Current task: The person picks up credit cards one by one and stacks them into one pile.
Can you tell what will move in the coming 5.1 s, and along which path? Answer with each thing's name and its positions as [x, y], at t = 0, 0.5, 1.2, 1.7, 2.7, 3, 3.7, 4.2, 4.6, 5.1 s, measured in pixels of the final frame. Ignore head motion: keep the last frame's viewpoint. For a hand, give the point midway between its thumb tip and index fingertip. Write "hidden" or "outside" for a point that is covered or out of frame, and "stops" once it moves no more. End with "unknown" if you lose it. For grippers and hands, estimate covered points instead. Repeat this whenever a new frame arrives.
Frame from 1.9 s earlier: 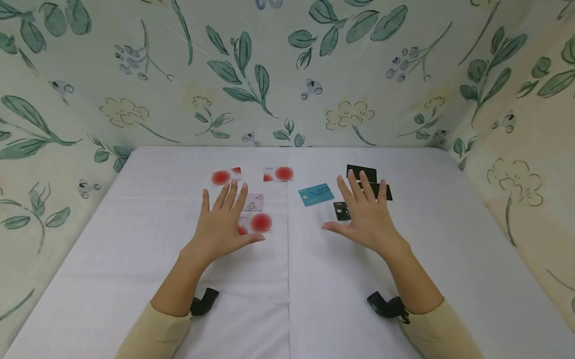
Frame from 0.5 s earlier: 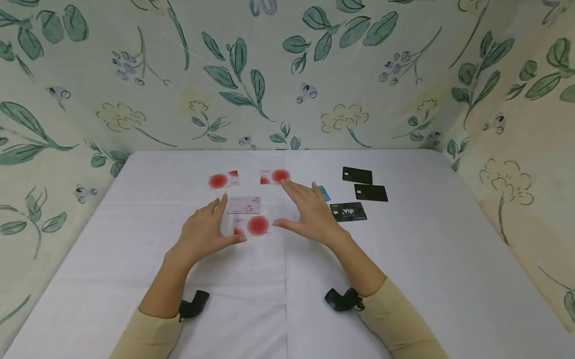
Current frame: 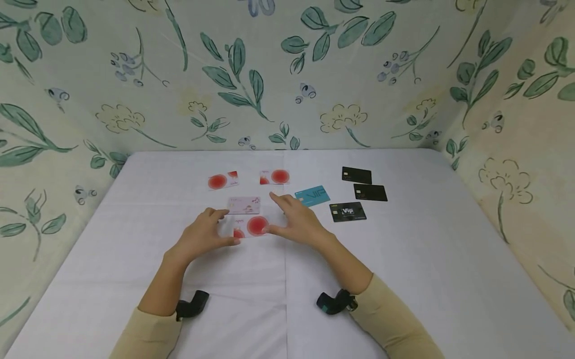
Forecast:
white card with red circles: [251, 227] [251, 227] [251, 227] [252, 227] [253, 226] [253, 225] [254, 229] [261, 230] [267, 231] [277, 231]
left hand: [237, 228] [237, 229] [238, 228] [239, 229] [242, 227] [243, 229] [245, 231] [252, 234] [259, 236] [268, 235]
right hand: [271, 212] [265, 223] [268, 225] [269, 226] [268, 225] [269, 226] [269, 230] [276, 232] [284, 233] [294, 233]

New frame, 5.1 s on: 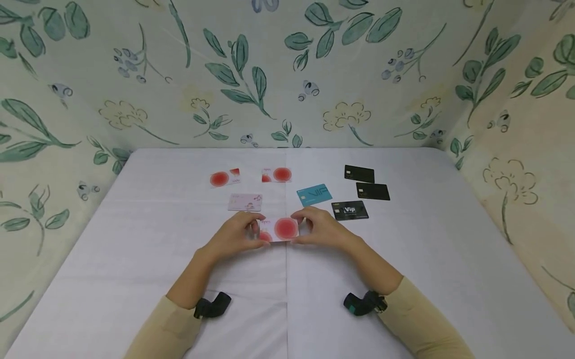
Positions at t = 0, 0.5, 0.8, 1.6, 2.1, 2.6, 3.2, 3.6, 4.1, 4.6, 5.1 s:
white card with red circles: [279, 229] [289, 231] [299, 234] [308, 239] stops
left hand: [269, 234] [280, 235] [289, 237] [301, 242] [300, 244] [299, 244] [299, 244] [299, 244] [300, 239] [308, 227] [323, 220]
right hand: [296, 232] [306, 233] [315, 236] [326, 242] [325, 244] [325, 245] [326, 244] [327, 245] [328, 241] [331, 229] [340, 219]

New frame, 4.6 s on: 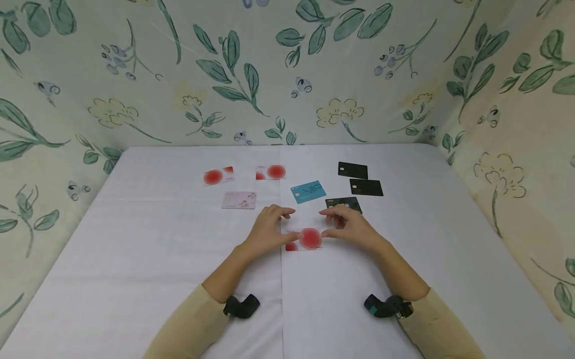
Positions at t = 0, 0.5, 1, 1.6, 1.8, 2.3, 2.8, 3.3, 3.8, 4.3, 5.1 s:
left hand: [302, 224] [317, 216] [331, 209] [347, 200] [347, 199] [342, 203] [337, 206] stops
right hand: [325, 225] [333, 216] [344, 208] [358, 201] [359, 200] [359, 202] [358, 205] stops

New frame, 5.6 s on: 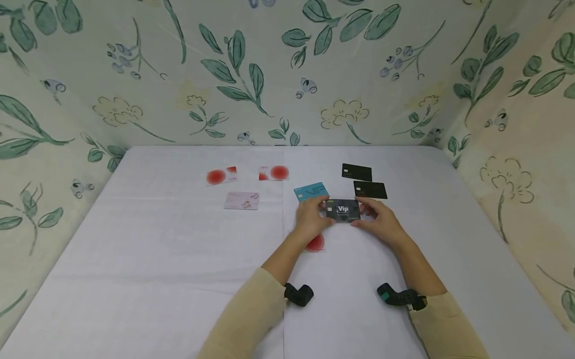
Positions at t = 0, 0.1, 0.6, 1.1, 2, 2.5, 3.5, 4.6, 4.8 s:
black VIP card: [343, 209] [342, 210] [339, 211] [333, 216] [320, 225] [313, 232] [308, 240] stops
left hand: [336, 209] [336, 208] [331, 210] [326, 215] [313, 227] [304, 234] [298, 245] stops
right hand: [359, 211] [358, 211] [355, 214] [351, 218] [339, 228] [330, 235] [326, 244] stops

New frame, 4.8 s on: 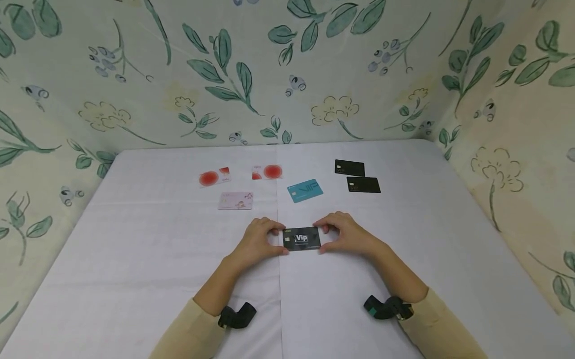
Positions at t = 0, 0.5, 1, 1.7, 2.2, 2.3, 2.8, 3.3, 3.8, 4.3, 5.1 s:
blue VIP card: [305, 190] [305, 190] [305, 190] [305, 190] [305, 190] [305, 190] [305, 191] [303, 191] [304, 192] [304, 196] [303, 208]
left hand: [291, 242] [288, 232] [281, 210] [287, 195] [293, 192] [295, 192] [296, 192] [295, 192] [296, 192] [299, 197] [296, 209]
right hand: [321, 240] [322, 226] [324, 208] [320, 191] [318, 188] [318, 188] [316, 189] [318, 189] [319, 190] [319, 196] [318, 209]

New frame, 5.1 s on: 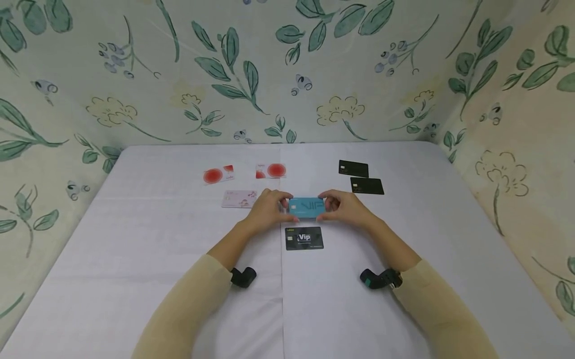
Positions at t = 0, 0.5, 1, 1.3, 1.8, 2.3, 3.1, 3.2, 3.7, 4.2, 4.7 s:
blue VIP card: [307, 207] [307, 217] [306, 227] [306, 231] [305, 237] stops
left hand: [300, 209] [300, 219] [298, 231] [298, 235] [297, 240] [295, 240] [295, 240] [295, 240] [295, 237] [283, 224] [270, 212]
right hand: [322, 209] [324, 219] [323, 230] [322, 234] [321, 239] [320, 241] [321, 241] [321, 241] [322, 237] [313, 226] [294, 213]

